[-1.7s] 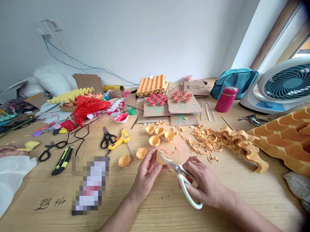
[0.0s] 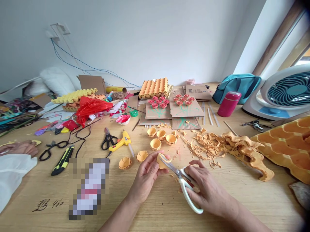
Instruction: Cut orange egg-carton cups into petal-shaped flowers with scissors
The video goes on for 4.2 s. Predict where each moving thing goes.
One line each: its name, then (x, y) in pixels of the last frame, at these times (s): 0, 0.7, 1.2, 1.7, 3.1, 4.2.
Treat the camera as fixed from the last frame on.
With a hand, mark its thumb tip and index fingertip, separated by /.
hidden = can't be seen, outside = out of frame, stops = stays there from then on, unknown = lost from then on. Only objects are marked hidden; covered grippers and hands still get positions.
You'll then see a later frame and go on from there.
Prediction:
left hand: (158, 162)/(163, 153) (163, 165)/(165, 154) (159, 162)/(163, 152) (163, 164)/(165, 153) (163, 166)/(162, 151) (165, 168)/(164, 155)

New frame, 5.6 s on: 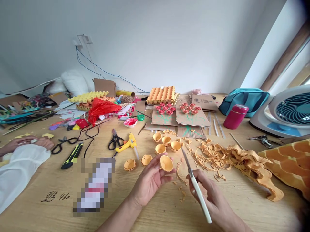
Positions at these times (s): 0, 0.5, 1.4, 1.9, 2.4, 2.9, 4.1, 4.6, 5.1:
white-handled scissors: (192, 179) (194, 174) (196, 177) (187, 181) (188, 181) (183, 189) stops
orange egg-carton cup: (167, 164) (166, 170) (165, 170) (165, 167) (163, 166) (166, 167) (168, 171) (167, 170) (169, 171)
left hand: (161, 164)/(166, 156) (160, 161)/(170, 159) (158, 161)/(168, 160) (160, 164)/(166, 156) (161, 165)/(167, 158) (168, 172)/(167, 160) (172, 177)/(169, 163) (167, 176)/(169, 162) (170, 179)/(171, 166)
right hand: (190, 186)/(193, 191) (194, 184)/(191, 188) (197, 178)/(188, 187) (184, 188)/(187, 196) (185, 193)/(190, 197) (180, 199)/(185, 200) (182, 201)/(189, 205) (183, 199)/(192, 207) (183, 200)/(190, 203)

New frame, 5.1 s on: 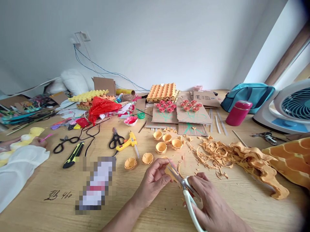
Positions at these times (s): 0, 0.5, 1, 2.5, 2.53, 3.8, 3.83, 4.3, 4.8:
white-handled scissors: (186, 188) (186, 189) (186, 187) (199, 175) (200, 175) (202, 172) (202, 172) (199, 187) (197, 198)
orange egg-carton cup: (170, 170) (168, 168) (169, 170) (168, 164) (169, 164) (164, 165) stops
orange egg-carton cup: hidden hidden hidden hidden hidden (160, 159) (159, 157) (154, 153) (155, 155)
left hand: (171, 178)/(172, 165) (169, 174)/(169, 159) (173, 178)/(171, 163) (165, 166)/(171, 157) (165, 166)/(171, 157) (158, 162)/(160, 149) (158, 162)/(159, 149) (153, 159)/(154, 144) (156, 162)/(155, 147)
right hand: (184, 199)/(191, 202) (183, 198)/(193, 206) (184, 196)/(191, 198) (196, 184)/(195, 190) (197, 184)/(195, 190) (206, 171)/(196, 183) (206, 170)/(196, 182) (194, 193)/(204, 205) unknown

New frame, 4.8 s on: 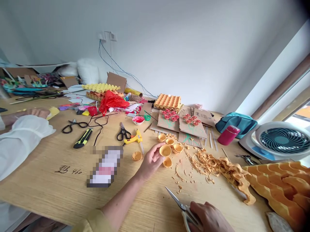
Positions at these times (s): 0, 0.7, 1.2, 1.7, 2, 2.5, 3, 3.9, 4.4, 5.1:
white-handled scissors: (190, 192) (186, 204) (193, 198) (199, 193) (201, 188) (197, 195) (196, 194) (196, 191) (192, 196) (192, 199)
orange egg-carton cup: (165, 151) (156, 156) (158, 171) (158, 170) (158, 170) (158, 170) (155, 167) (173, 168) (179, 179) (180, 183)
left hand: (167, 155)/(166, 145) (155, 161)/(157, 150) (156, 177)/(160, 167) (152, 164)/(159, 154) (151, 161)/(159, 154) (151, 160)/(157, 150) (157, 174)/(156, 163) (173, 167)/(169, 168) (179, 178)/(177, 177) (183, 182)/(176, 184)

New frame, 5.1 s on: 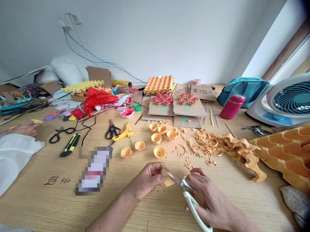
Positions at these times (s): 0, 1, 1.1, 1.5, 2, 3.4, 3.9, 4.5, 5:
white-handled scissors: (186, 191) (184, 193) (185, 193) (185, 194) (186, 193) (204, 165) (204, 164) (201, 165) (200, 166)
orange egg-carton cup: (168, 179) (166, 179) (167, 179) (166, 178) (165, 180) (146, 154) (143, 156) (146, 155) (146, 154)
left hand: (169, 178)/(165, 178) (173, 189)/(165, 186) (173, 189)/(164, 186) (172, 189)/(164, 186) (169, 188)/(162, 185) (146, 159)/(149, 161) (138, 154)/(138, 153) (143, 161)/(145, 164) (159, 162)/(159, 150)
right hand: (182, 201)/(193, 200) (186, 208)/(190, 201) (188, 207)/(190, 201) (189, 204)/(195, 205) (188, 199)/(195, 205) (204, 167)/(198, 175) (205, 168)/(198, 177) (202, 167)/(196, 176) (200, 169)/(194, 178)

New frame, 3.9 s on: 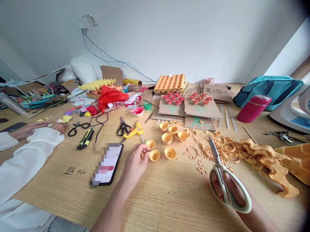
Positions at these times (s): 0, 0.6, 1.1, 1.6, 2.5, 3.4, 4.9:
white-handled scissors: (220, 169) (218, 171) (216, 172) (218, 173) (213, 173) (214, 176) (223, 166)
orange egg-carton cup: (170, 153) (170, 153) (170, 153) (179, 156) (185, 158) (185, 158) (196, 169)
left hand: (149, 152)/(149, 152) (154, 160)/(155, 163) (170, 162)/(170, 150) (179, 162)/(179, 149) (179, 154)/(175, 142) (177, 157)/(179, 158) (192, 169)/(190, 171)
right hand: (223, 174)/(213, 182) (219, 173)/(211, 182) (218, 175)/(209, 184) (220, 178)/(210, 186) (213, 176)/(207, 187) (208, 181)/(211, 189) (213, 177)/(210, 171)

